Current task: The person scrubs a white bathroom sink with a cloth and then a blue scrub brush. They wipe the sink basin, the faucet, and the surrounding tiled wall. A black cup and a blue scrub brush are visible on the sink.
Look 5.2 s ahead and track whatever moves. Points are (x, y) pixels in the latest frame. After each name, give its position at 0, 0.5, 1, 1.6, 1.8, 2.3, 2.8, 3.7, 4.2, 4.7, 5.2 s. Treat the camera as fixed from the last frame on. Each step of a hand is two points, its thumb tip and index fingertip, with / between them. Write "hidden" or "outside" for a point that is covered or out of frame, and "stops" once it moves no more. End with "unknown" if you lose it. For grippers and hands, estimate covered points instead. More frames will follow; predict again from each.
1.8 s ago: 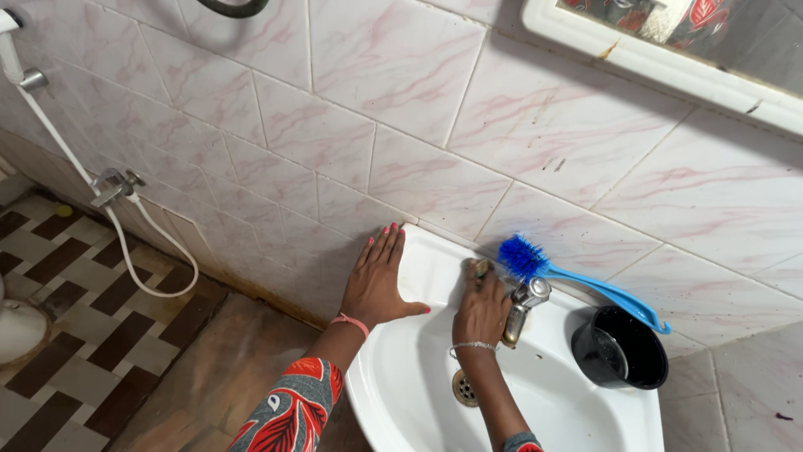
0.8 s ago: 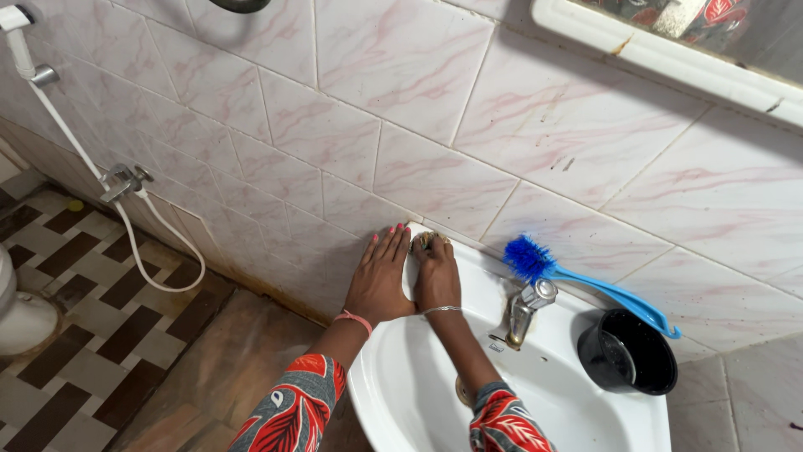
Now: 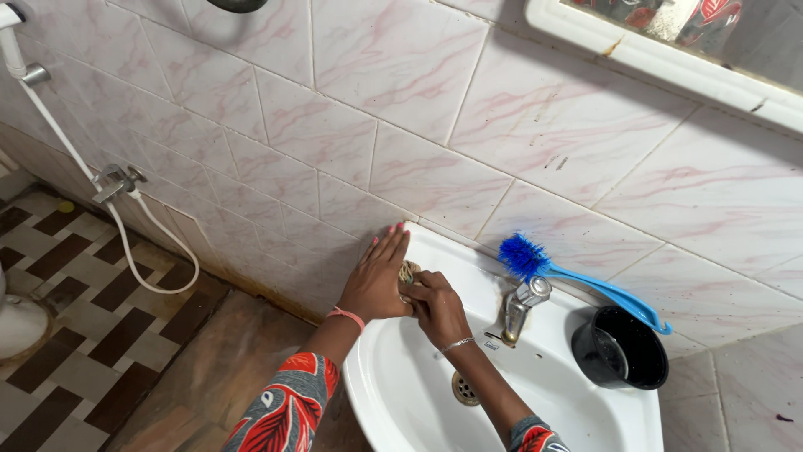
green and beige scrubbing cloth: (408, 275) (369, 312) (403, 266) (441, 274) (488, 284) (632, 332) (626, 334) (631, 352) stops
blue scrub brush: (578, 276) (578, 276) (578, 276) (578, 276) (578, 276) (578, 276) (578, 276) (570, 282) (593, 262) (540, 269) (467, 291)
left hand: (418, 308)/(405, 230) (396, 259)/(404, 235) (397, 257)/(397, 240) (434, 298)/(450, 256) (477, 313)/(498, 267) (643, 352)/(656, 328) (639, 367)/(649, 351) (552, 296)/(561, 292) (576, 281)/(582, 263) (524, 266)/(537, 263) (448, 293)/(456, 247)
right hand: (416, 298)/(403, 285) (383, 337)/(358, 326) (400, 283)/(388, 273) (452, 298)/(447, 280) (492, 302)/(511, 290) (657, 356)/(681, 348) (653, 362)/(668, 352) (582, 298)/(584, 293) (617, 280)/(616, 265) (546, 284)/(555, 276) (482, 309)/(478, 291)

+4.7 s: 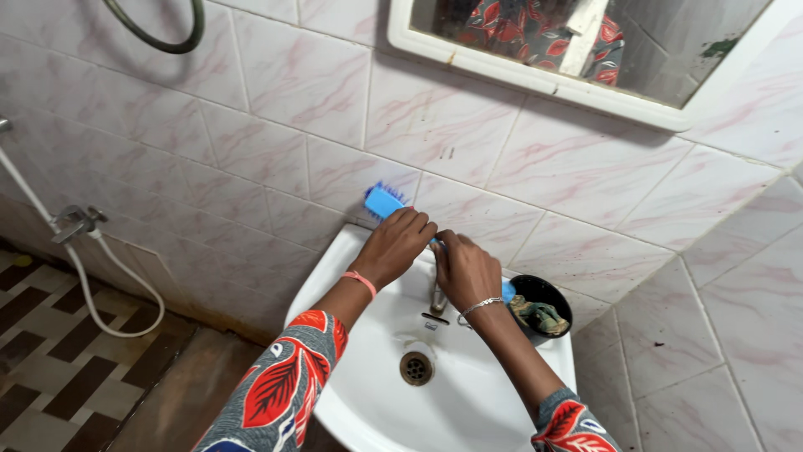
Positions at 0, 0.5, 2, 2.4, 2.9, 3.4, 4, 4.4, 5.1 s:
blue scrub brush: (435, 242) (382, 272) (408, 277) (401, 269) (363, 280) (378, 287) (418, 286) (372, 303) (362, 276)
left hand: (418, 238)/(427, 234) (367, 275)/(369, 234) (352, 299)/(330, 220) (352, 294)/(327, 216) (351, 296)/(313, 214) (351, 294)/(319, 215) (347, 300)/(331, 221) (349, 306)/(331, 221) (351, 306)/(324, 222)
right hand: (433, 249)/(441, 242) (391, 282)/(389, 269) (395, 298)/(395, 280) (390, 287)/(391, 273) (367, 288)/(365, 267) (384, 297)/(380, 281) (416, 299)/(418, 284) (381, 327)/(377, 292) (367, 293)/(366, 265)

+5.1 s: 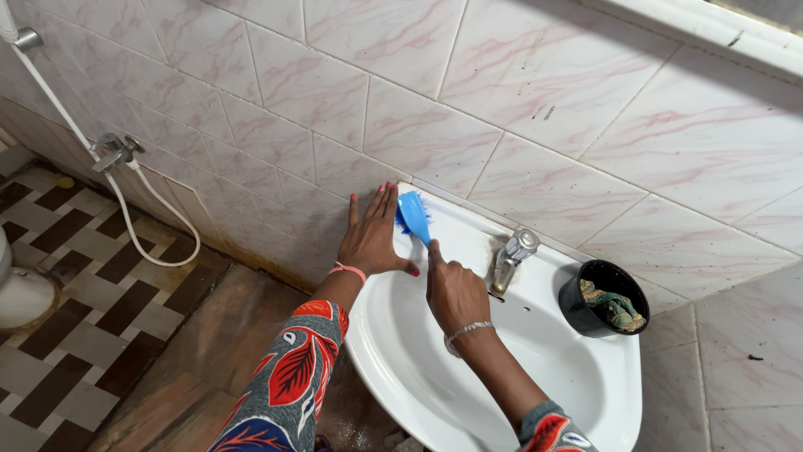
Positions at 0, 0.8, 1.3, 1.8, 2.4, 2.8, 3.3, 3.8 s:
blue scrub brush: (432, 250) (434, 288) (490, 267) (437, 245) (431, 238) (453, 245) (433, 250) (436, 257)
left hand: (417, 280)/(391, 185) (413, 279)/(393, 185) (415, 273)/(395, 186) (415, 273)/(392, 186) (417, 272)/(393, 181) (417, 275)/(384, 185) (410, 274)/(362, 190) (407, 274)/(366, 189)
right hand: (438, 270)/(438, 238) (442, 317)/(441, 275) (489, 293)/(492, 256) (444, 267)/(441, 231) (438, 262)/(437, 229) (453, 263)/(454, 241) (442, 263)/(433, 240) (444, 269)/(435, 250)

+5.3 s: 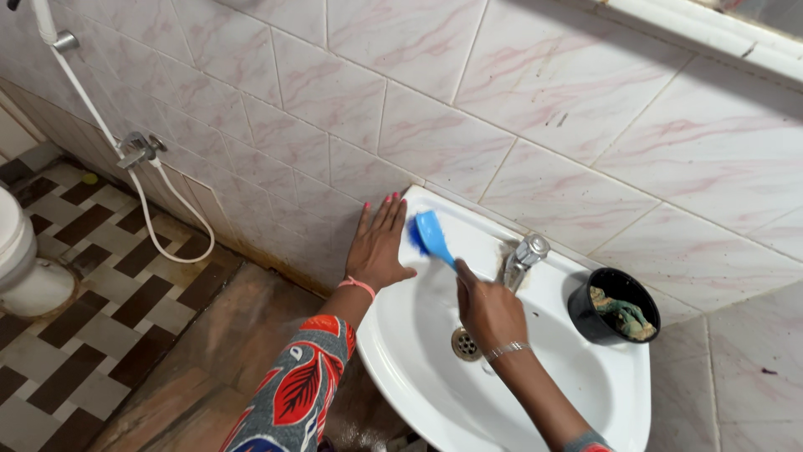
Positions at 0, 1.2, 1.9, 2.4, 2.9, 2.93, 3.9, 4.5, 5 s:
blue scrub brush: (457, 267) (472, 260) (511, 279) (513, 279) (514, 278) (510, 278) (488, 283) (502, 282) (501, 277)
left hand: (415, 276)/(402, 199) (438, 284)/(435, 199) (439, 283)/(435, 197) (439, 283)/(437, 197) (439, 282)/(436, 198) (439, 282)/(435, 198) (437, 283)/(431, 191) stops
right hand: (460, 281)/(459, 259) (478, 284)/(480, 251) (513, 301)/(516, 275) (512, 296)/(516, 281) (512, 295)/(515, 281) (508, 295)/(510, 276) (495, 310)/(493, 273) (505, 299)/(505, 278) (498, 297)/(500, 269)

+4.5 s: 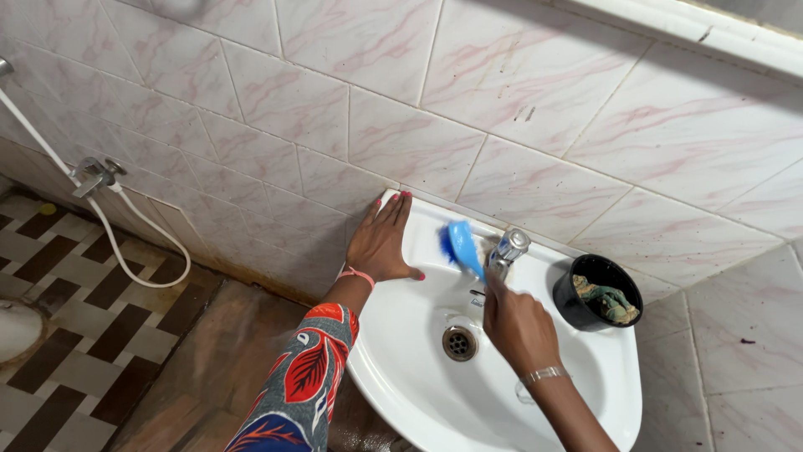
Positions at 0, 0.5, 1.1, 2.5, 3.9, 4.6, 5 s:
blue scrub brush: (484, 277) (483, 272) (470, 268) (477, 251) (427, 325) (422, 308) (449, 259)
left hand: (422, 282)/(405, 193) (420, 285)/(406, 195) (420, 284)/(404, 194) (422, 283)/(403, 193) (366, 219)/(373, 214) (378, 225)/(378, 206) (407, 223)/(388, 199)
right hand: (489, 294)/(487, 273) (482, 293)/(481, 264) (471, 284)/(470, 270) (479, 257)/(481, 248) (450, 331)/(444, 313) (441, 315)/(435, 299) (458, 269)/(459, 256)

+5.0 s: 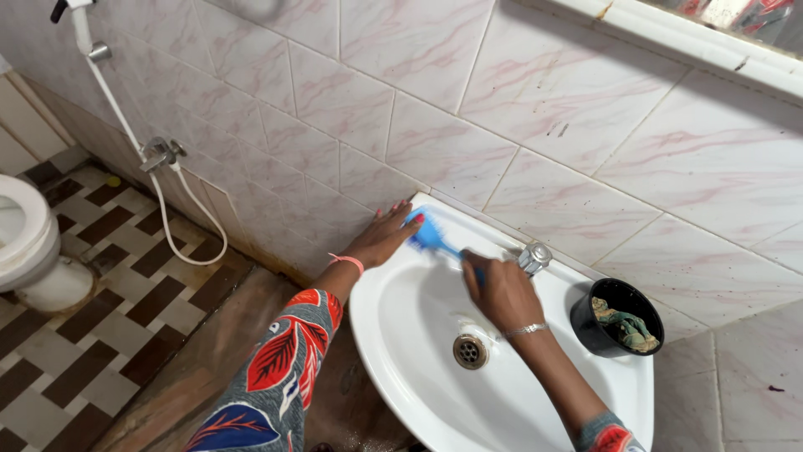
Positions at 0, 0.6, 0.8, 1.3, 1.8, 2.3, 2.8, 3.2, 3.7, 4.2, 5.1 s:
blue scrub brush: (459, 256) (498, 268) (463, 287) (525, 360) (530, 385) (560, 387) (535, 396) (486, 385) (455, 343) (523, 362) (572, 341)
left hand: (424, 220)/(411, 197) (434, 275)/(424, 196) (424, 289)/(428, 201) (421, 299)/(459, 241) (423, 280)/(475, 249) (413, 334)/(434, 315) (412, 320)/(432, 310) (430, 303)/(444, 299) (431, 268)/(458, 248) (436, 264)/(441, 232) (488, 307)/(502, 224)
right hand: (466, 266)/(469, 255) (496, 286)/(500, 270) (472, 297)/(477, 284) (536, 389)/(526, 352) (536, 399)/(532, 377) (554, 392)/(558, 392) (528, 397)/(531, 397) (505, 393)/(495, 387) (469, 358)/(465, 345) (529, 384)/(526, 356) (577, 373)/(587, 348)

